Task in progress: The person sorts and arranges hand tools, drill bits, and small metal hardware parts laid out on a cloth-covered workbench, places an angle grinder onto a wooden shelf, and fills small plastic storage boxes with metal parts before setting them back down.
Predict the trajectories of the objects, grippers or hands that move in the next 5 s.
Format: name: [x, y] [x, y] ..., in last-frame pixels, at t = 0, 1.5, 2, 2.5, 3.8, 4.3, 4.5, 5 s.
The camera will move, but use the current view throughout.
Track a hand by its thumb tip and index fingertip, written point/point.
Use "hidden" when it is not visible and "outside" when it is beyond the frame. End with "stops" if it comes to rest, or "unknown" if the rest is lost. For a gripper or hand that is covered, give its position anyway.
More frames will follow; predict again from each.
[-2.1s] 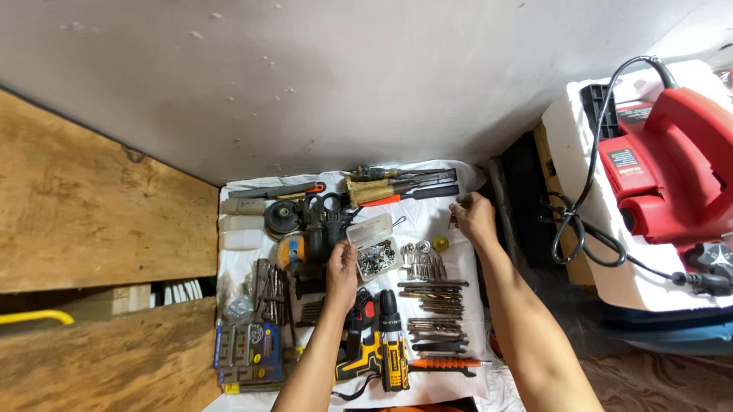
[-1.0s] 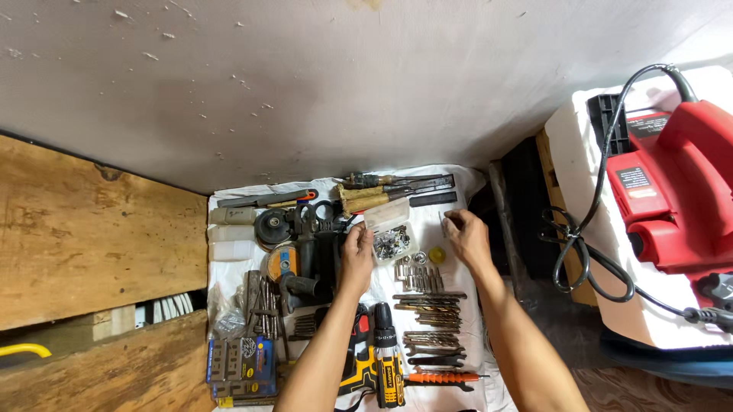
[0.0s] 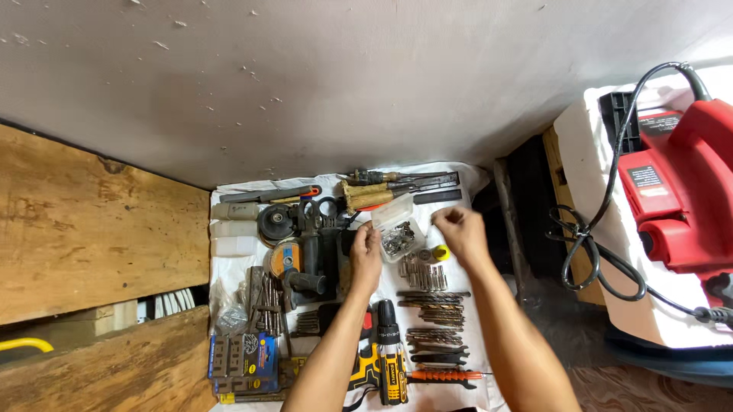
right hand: [436, 217]/[434, 218] [415, 238]/[417, 232] [446, 212]/[447, 213] [414, 248]/[411, 242] [448, 231]/[448, 225] [417, 239]/[416, 235] [416, 238]/[414, 230] [422, 241]/[423, 229]

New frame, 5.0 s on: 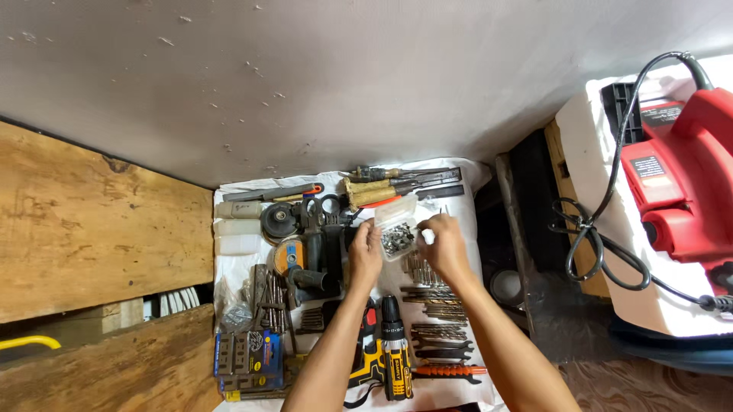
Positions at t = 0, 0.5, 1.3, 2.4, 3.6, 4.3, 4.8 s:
right hand: [422, 240]/[422, 228] [449, 217]/[444, 209] [397, 242]/[402, 244] [443, 212]/[446, 218] [417, 238]/[412, 230] [410, 239]/[411, 230] [452, 215]/[455, 213]

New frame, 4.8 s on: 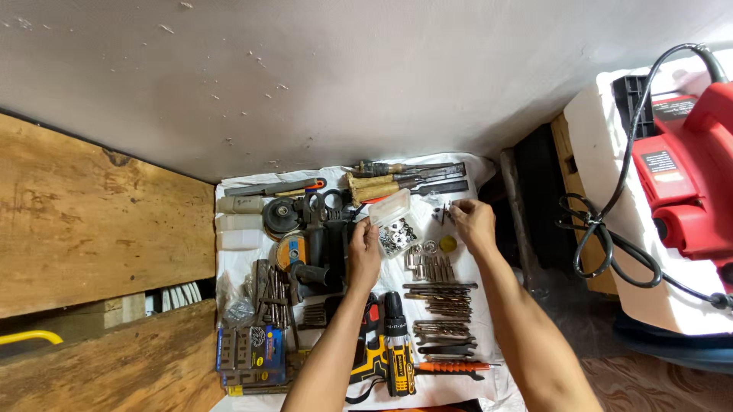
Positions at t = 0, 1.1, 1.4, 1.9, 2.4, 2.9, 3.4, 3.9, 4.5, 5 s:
right hand: [451, 208]/[453, 205] [404, 249]/[403, 239] [403, 248]/[399, 245] [403, 248]/[405, 245] [446, 217]/[451, 214] [407, 247]/[407, 243] [397, 247]/[401, 248] [444, 210]/[444, 212] [447, 205]/[453, 203] [421, 237]/[418, 236]

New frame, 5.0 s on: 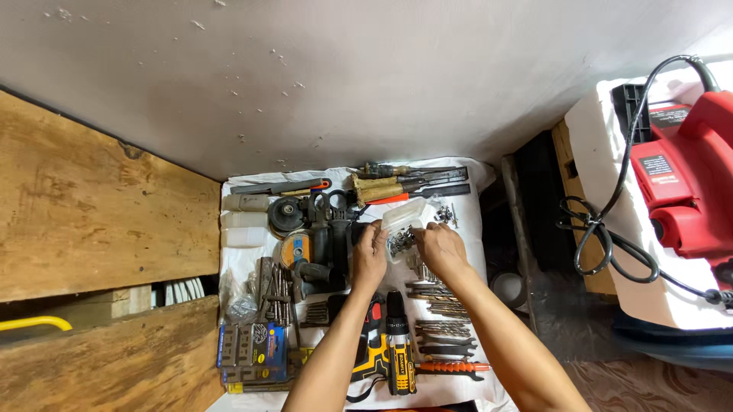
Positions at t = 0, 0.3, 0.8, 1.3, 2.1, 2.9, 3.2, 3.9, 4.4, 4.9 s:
right hand: [420, 237]/[417, 236] [421, 240]/[421, 236] [461, 206]/[466, 207] [456, 210]/[461, 212] [422, 239]/[414, 233] [422, 241]/[417, 238] [416, 241]/[418, 236] [433, 215]/[437, 209] [435, 214]/[434, 208] [408, 246]/[407, 241]

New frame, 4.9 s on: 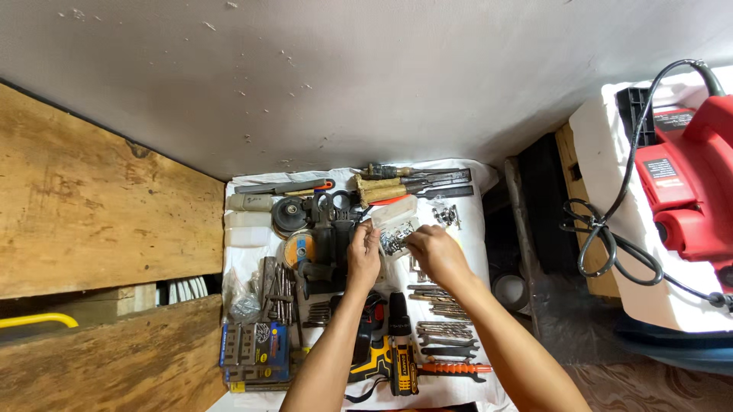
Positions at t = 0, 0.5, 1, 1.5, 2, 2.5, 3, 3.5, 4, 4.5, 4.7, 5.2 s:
right hand: [407, 245]/[407, 240] [399, 251]/[397, 251] [403, 246]/[402, 248] [399, 247]/[397, 249] [394, 240]/[396, 236] [445, 213]/[450, 209] [444, 219]/[445, 214] [402, 233]/[410, 240] [401, 236]/[405, 234] [454, 209]/[457, 213] [450, 211]/[455, 211] [423, 236]/[422, 231]

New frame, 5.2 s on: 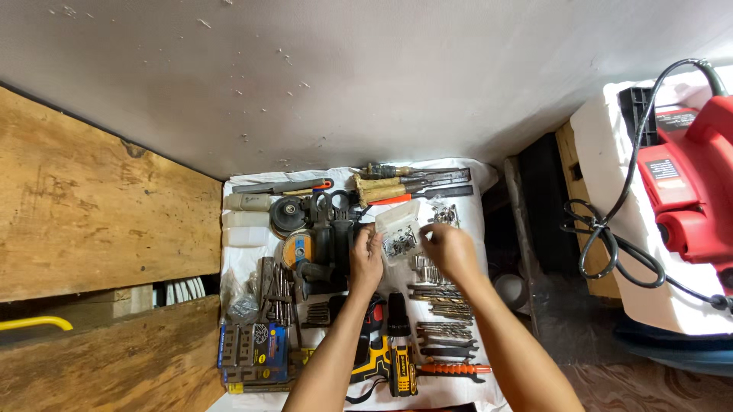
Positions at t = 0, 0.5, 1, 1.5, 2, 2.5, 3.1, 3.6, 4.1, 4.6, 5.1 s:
clear plastic hinged box of small metal parts: [397, 232] [399, 224] [397, 226] [397, 232] [399, 234] [401, 236] [405, 240] [402, 243] [397, 269] [395, 306] [372, 371]
left hand: [380, 232]/[378, 230] [386, 235]/[384, 229] [383, 238]/[381, 234] [376, 234]/[376, 231] [378, 234]/[381, 229] [380, 235]/[383, 230] [383, 235]/[385, 228] [379, 240]/[384, 234] [372, 261]/[383, 252] [390, 341]/[380, 289] [369, 399]/[355, 364]
right hand: [422, 236]/[422, 232] [395, 239]/[407, 239] [401, 237]/[403, 232] [457, 215]/[460, 209] [452, 230]/[450, 218] [432, 267]/[407, 236] [433, 277]/[409, 244] [435, 256]/[438, 226] [420, 288]/[423, 251] [422, 312]/[411, 274] [406, 391]/[384, 330]

